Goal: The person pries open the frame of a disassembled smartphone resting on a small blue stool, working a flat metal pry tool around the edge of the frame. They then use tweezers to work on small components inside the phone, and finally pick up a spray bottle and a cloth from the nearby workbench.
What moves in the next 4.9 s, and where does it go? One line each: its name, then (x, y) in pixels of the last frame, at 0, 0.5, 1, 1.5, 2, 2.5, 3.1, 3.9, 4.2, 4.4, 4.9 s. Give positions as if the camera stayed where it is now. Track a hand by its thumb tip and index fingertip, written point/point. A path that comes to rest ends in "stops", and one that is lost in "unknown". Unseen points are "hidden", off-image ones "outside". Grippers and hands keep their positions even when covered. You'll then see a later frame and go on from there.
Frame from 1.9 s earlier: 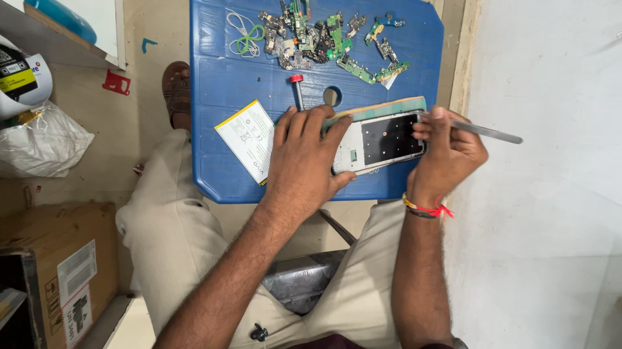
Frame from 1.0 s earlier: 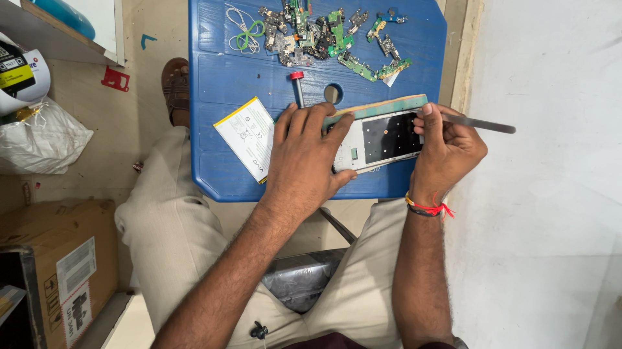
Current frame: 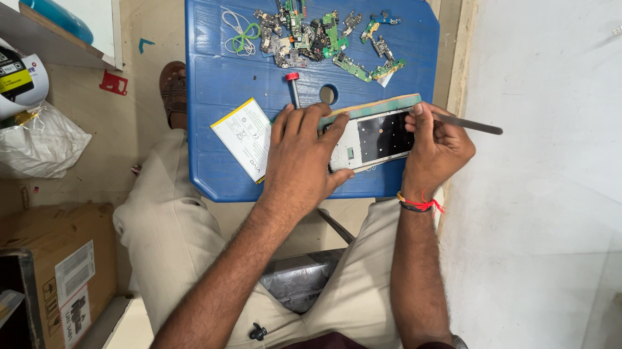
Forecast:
metal tweezers: (455, 120) (453, 125) (450, 126) (451, 126) (451, 150) (452, 146) (445, 138) (445, 138) (441, 137) (439, 137) (450, 137)
left hand: (349, 178)/(343, 116) (349, 177)/(342, 117) (345, 177)/(340, 117) (345, 177)/(341, 118) (352, 175)/(344, 113) (411, 163)/(405, 106) (409, 157)/(403, 101) stops
right hand: (423, 104)/(421, 103) (423, 104)/(420, 103) (424, 105)/(423, 103) (426, 106)/(425, 102) (428, 128)/(431, 113) (442, 126)/(452, 117) (428, 123)/(435, 113) (425, 124)/(429, 115) (420, 124)/(426, 117) (419, 125)/(426, 116) (432, 121)/(436, 114)

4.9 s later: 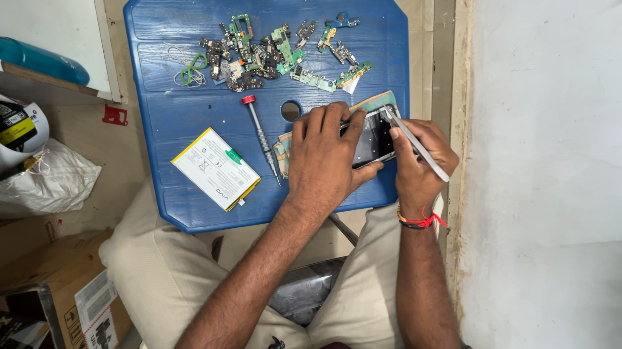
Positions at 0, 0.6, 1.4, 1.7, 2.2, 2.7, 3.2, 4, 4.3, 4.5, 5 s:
metal tweezers: (417, 144) (420, 145) (421, 143) (420, 143) (420, 144) (423, 144) (420, 144) (435, 131) (438, 118) (432, 112) (440, 116)
right hand: (396, 129)/(399, 121) (397, 128)/(399, 122) (398, 126)/(399, 120) (399, 126)/(399, 120) (398, 127)/(398, 122) (399, 125)/(400, 119) (398, 127)/(399, 121) (405, 118)/(407, 110) (410, 116)/(405, 105) (404, 115)/(398, 102) (410, 113)/(403, 105)

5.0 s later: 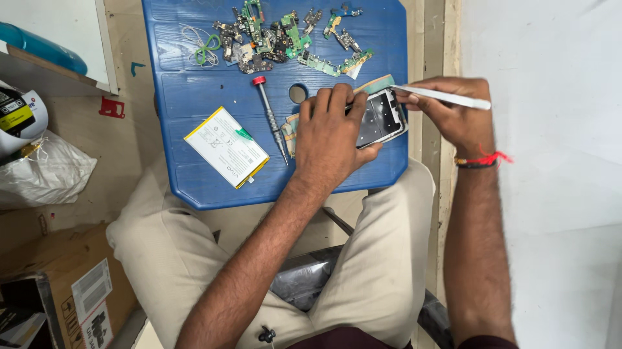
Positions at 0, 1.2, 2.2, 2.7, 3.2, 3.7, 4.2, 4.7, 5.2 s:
metal tweezers: (440, 96) (446, 107) (445, 97) (431, 90) (408, 76) (419, 90) (386, 99) (392, 124) (400, 108)
left hand: (375, 150)/(360, 96) (377, 142)/(365, 93) (332, 184)/(300, 118) (325, 182)/(300, 122) (316, 180)/(293, 125) (310, 180)/(285, 126) stops
right hand: (413, 93)/(407, 86) (414, 106)/(414, 95) (423, 85)/(438, 87) (408, 82)/(424, 85) (384, 73)/(397, 76) (399, 73)/(414, 85) (365, 82)/(378, 103) (363, 103)/(365, 97) (373, 88)/(367, 94)

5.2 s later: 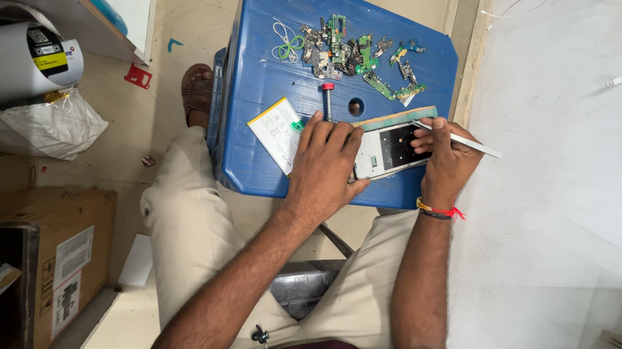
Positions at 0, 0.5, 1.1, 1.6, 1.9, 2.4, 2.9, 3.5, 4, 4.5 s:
metal tweezers: (457, 139) (433, 133) (411, 134) (417, 137) (402, 140) (400, 147) (401, 146) (399, 152) (406, 159) (402, 153)
left hand: (364, 185)/(356, 129) (363, 184)/(356, 129) (360, 183)/(355, 130) (363, 184)/(347, 128) (356, 183)/(349, 129) (356, 180)/(349, 120) (355, 176)/(358, 124) (352, 177)/(362, 125) (355, 178)/(365, 116) (355, 178)/(366, 117)
right hand: (438, 116)/(427, 121) (403, 116)/(401, 121) (381, 115)/(376, 119) (384, 124)/(380, 123) (373, 130)/(370, 125) (369, 139)/(363, 136) (369, 145)/(362, 144) (368, 157)/(362, 159) (372, 167)/(365, 166) (370, 160)/(362, 161)

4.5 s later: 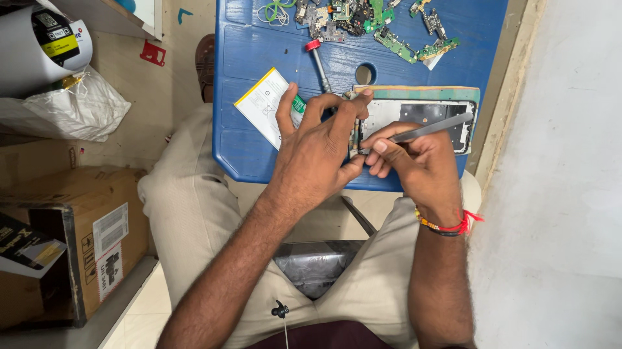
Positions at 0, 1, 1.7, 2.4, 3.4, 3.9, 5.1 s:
left hand: (360, 163)/(368, 90) (354, 157)/(365, 90) (354, 158)/(363, 90) (355, 159)/(365, 89) (356, 161)/(355, 92) (355, 163)/(363, 95) (339, 160)/(373, 120)
right hand: (376, 142)/(367, 144) (378, 143)/(375, 136) (383, 133)/(386, 124) (385, 130)/(384, 127) (386, 111)/(381, 109) (388, 149)/(379, 147) (386, 144)/(386, 140)

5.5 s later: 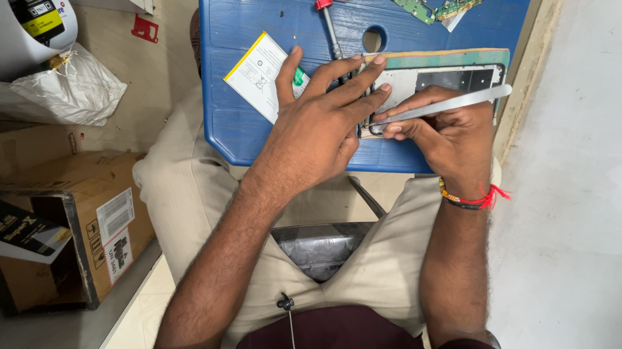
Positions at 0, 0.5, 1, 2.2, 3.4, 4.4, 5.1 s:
metal tweezers: (441, 107) (467, 95) (517, 84) (553, 74) (546, 80) (562, 75) (560, 71)
left hand: (350, 135)/(384, 92) (358, 133)/(382, 101) (390, 133)/(390, 133) (400, 158)/(408, 146) (404, 151)/(436, 145) (406, 163)/(416, 152) (423, 166)/(420, 152)
right hand: (394, 117)/(393, 110) (410, 118)/(419, 114) (479, 112)/(476, 99) (517, 100)/(505, 91) (523, 101)/(511, 88) stops

